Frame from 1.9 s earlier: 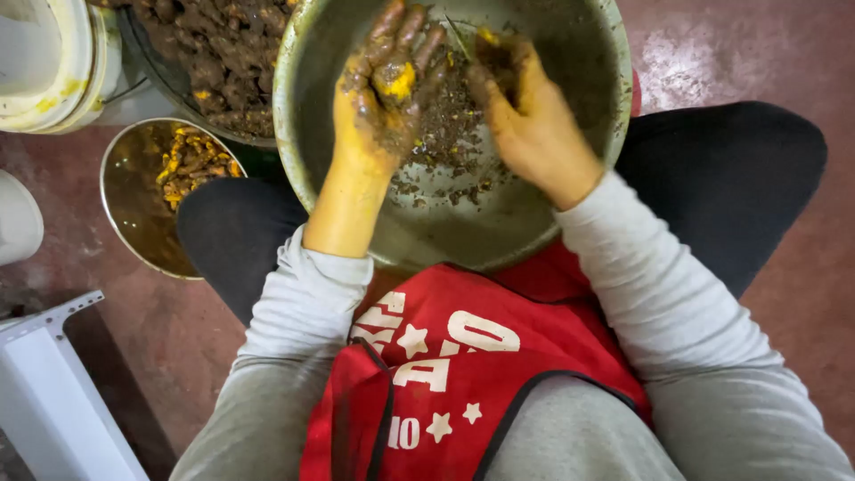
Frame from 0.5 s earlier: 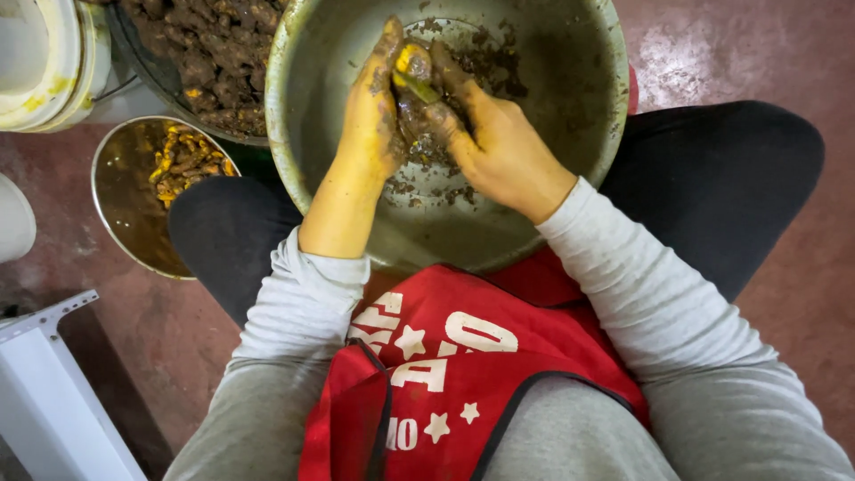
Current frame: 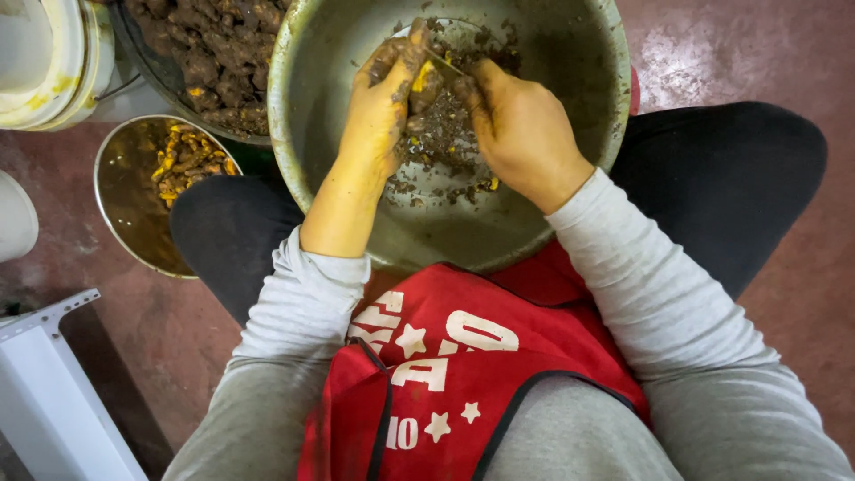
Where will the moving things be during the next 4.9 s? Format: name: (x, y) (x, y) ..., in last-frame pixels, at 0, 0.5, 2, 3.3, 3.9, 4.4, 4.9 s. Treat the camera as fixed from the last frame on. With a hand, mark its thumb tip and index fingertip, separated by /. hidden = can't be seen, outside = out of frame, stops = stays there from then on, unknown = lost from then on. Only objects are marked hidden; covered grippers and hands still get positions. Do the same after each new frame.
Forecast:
small knife: (454, 71) (450, 77) (437, 94) (450, 68) (444, 79) (444, 91) (445, 103)
left hand: (425, 41)/(403, 47) (424, 52)/(435, 47) (407, 67)/(422, 76) (414, 48)/(430, 62) (407, 62)/(428, 75) (385, 47)/(432, 64) (392, 52)/(433, 86)
right hand: (461, 88)/(476, 93) (437, 123)/(469, 81) (429, 114)/(463, 112) (442, 114)/(473, 85) (431, 119)/(465, 97) (434, 113)/(472, 81) (434, 115)/(463, 115)

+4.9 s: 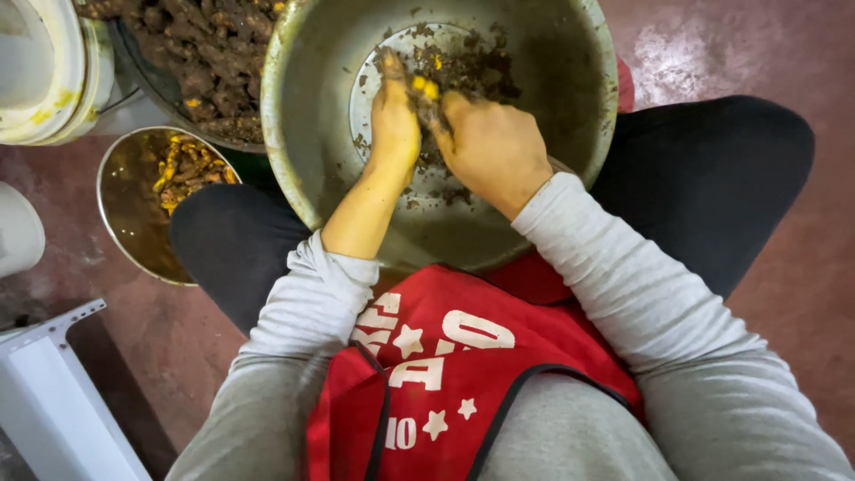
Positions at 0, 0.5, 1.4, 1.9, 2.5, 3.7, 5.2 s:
small knife: (438, 107) (430, 100) (440, 86) (445, 78) (435, 96) (454, 69) (442, 87)
left hand: (385, 59)/(426, 91) (376, 55)/(409, 98) (420, 61)/(432, 71) (399, 60)/(438, 69) (391, 68)/(412, 53) (387, 41)/(419, 39) (404, 74)/(426, 76)
right hand: (427, 120)/(456, 118) (432, 134)/(452, 119) (435, 108)/(462, 85) (434, 113)/(463, 108) (435, 115)/(461, 121) (426, 109)/(468, 91) (427, 118)/(465, 112)

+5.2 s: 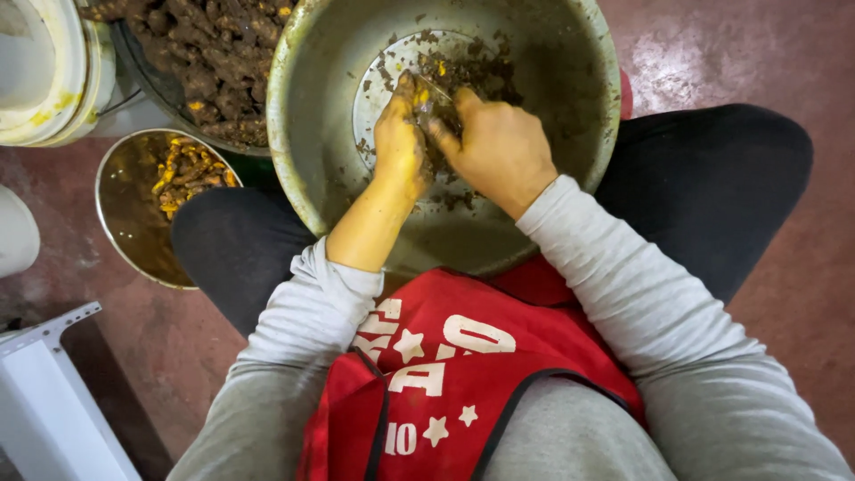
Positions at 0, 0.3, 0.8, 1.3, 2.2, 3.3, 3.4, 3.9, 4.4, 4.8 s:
muddy turmeric root: (423, 102) (427, 97) (425, 103) (418, 97) (414, 115) (396, 107) (394, 129) (402, 146) (411, 163) (419, 177)
small knife: (444, 94) (446, 85) (443, 86) (441, 87) (431, 111) hidden hidden hidden (499, 189) (487, 139)
left hand: (406, 80)/(428, 83) (405, 77)/(423, 75) (409, 76)/(423, 85) (404, 67)/(418, 71) (398, 92)/(413, 95) (408, 122)/(402, 88) (406, 149)/(397, 112) (398, 184)/(391, 79) (407, 171)/(458, 103) (433, 203)/(413, 83)
right hand: (429, 124)/(466, 118) (428, 121)/(466, 102) (425, 126)/(460, 113) (420, 129)/(462, 98) (420, 141)/(458, 128) (508, 134)/(507, 134) (490, 140)/(485, 104) (456, 152)/(468, 98) (452, 166)/(457, 107) (452, 131)/(468, 61)

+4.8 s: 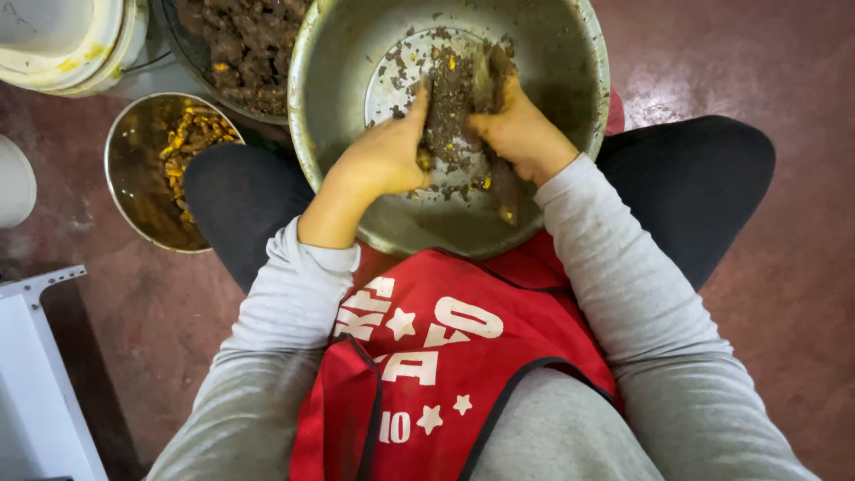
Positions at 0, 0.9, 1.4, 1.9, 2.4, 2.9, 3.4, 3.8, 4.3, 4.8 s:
muddy turmeric root: (423, 159) (425, 93) (434, 82) (434, 85) (432, 107) (442, 102) (430, 94) (449, 120) (424, 94) hidden
small knife: (489, 134) (477, 153) (435, 104) (428, 102) (432, 91) (455, 72) (423, 103) (454, 73) (423, 103) (429, 98)
left hand: (434, 185)/(427, 72) (413, 78)/(435, 65) (417, 51)/(440, 63) (417, 78)/(443, 85) (417, 81)/(437, 77) (430, 65)/(424, 71) (413, 64)/(433, 67) (434, 79)/(433, 77) (414, 73)/(429, 77) (405, 78)/(419, 87)
right hand: (458, 121)/(479, 61) (473, 138)/(475, 119) (451, 137)/(470, 71) (444, 135)/(455, 70) (450, 121)/(450, 63) (462, 97)/(451, 91) (442, 135)/(445, 72) (463, 97)/(462, 75) (434, 130)/(442, 71) (441, 126)/(440, 86)

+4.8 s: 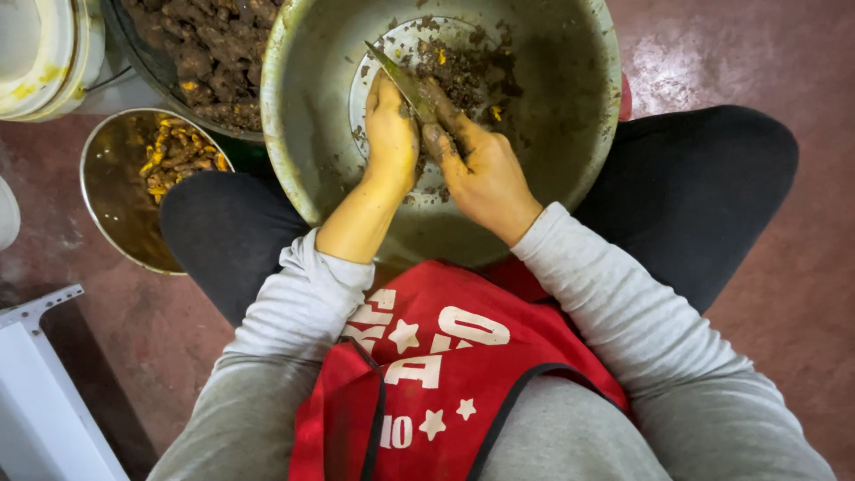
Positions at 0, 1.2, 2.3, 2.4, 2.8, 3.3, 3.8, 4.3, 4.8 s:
muddy turmeric root: hidden hidden hidden hidden (446, 115) (384, 88) (401, 81) (429, 118) (390, 78)
small knife: (418, 104) (415, 107) (416, 102) (423, 94) (437, 95) (419, 103) (415, 116) stops
left hand: (390, 80)/(407, 88) (383, 70)/(411, 63) (392, 58)/(402, 68) (393, 70)/(405, 72) (431, 94)/(442, 103) (353, 35)/(397, 54) (377, 58)/(400, 66) (401, 101)/(420, 96) (371, 56)/(376, 69)
right hand: (434, 135)/(429, 90) (432, 138)/(426, 95) (437, 138)/(438, 98) (438, 125)/(437, 92) (469, 107)/(450, 105) (433, 126)/(437, 118) (442, 148)/(450, 134) (461, 76)/(450, 61) (428, 145)/(441, 145)

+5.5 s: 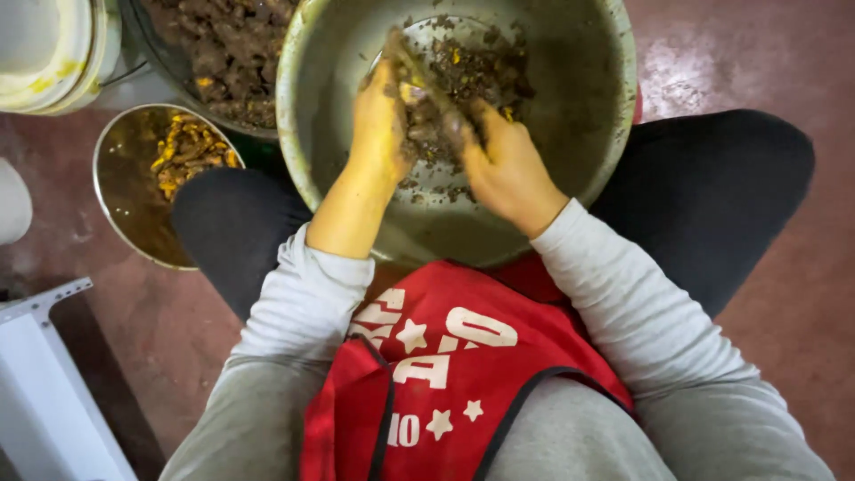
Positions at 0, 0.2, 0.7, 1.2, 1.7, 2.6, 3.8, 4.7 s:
muddy turmeric root: (413, 91) (414, 85) (434, 108) (401, 71) (381, 74) (448, 116) (406, 82) (400, 82)
small knife: (442, 104) (426, 111) (465, 85) (446, 95) (423, 119) (478, 99) (458, 106) (423, 115)
left hand: (397, 34)/(413, 75) (400, 67)/(410, 79) (425, 54)/(430, 82) (370, 26)/(376, 44) (344, 28)/(401, 55) (431, 74)/(453, 104) (387, 38)/(412, 36) (369, 40)/(398, 66)
right hand: (453, 123)/(460, 126) (444, 142)/(456, 125) (479, 101)/(462, 86) (458, 122)/(460, 122) (449, 155)/(457, 140) (486, 96)/(469, 98) (469, 125)/(472, 103) (444, 149)/(458, 133)

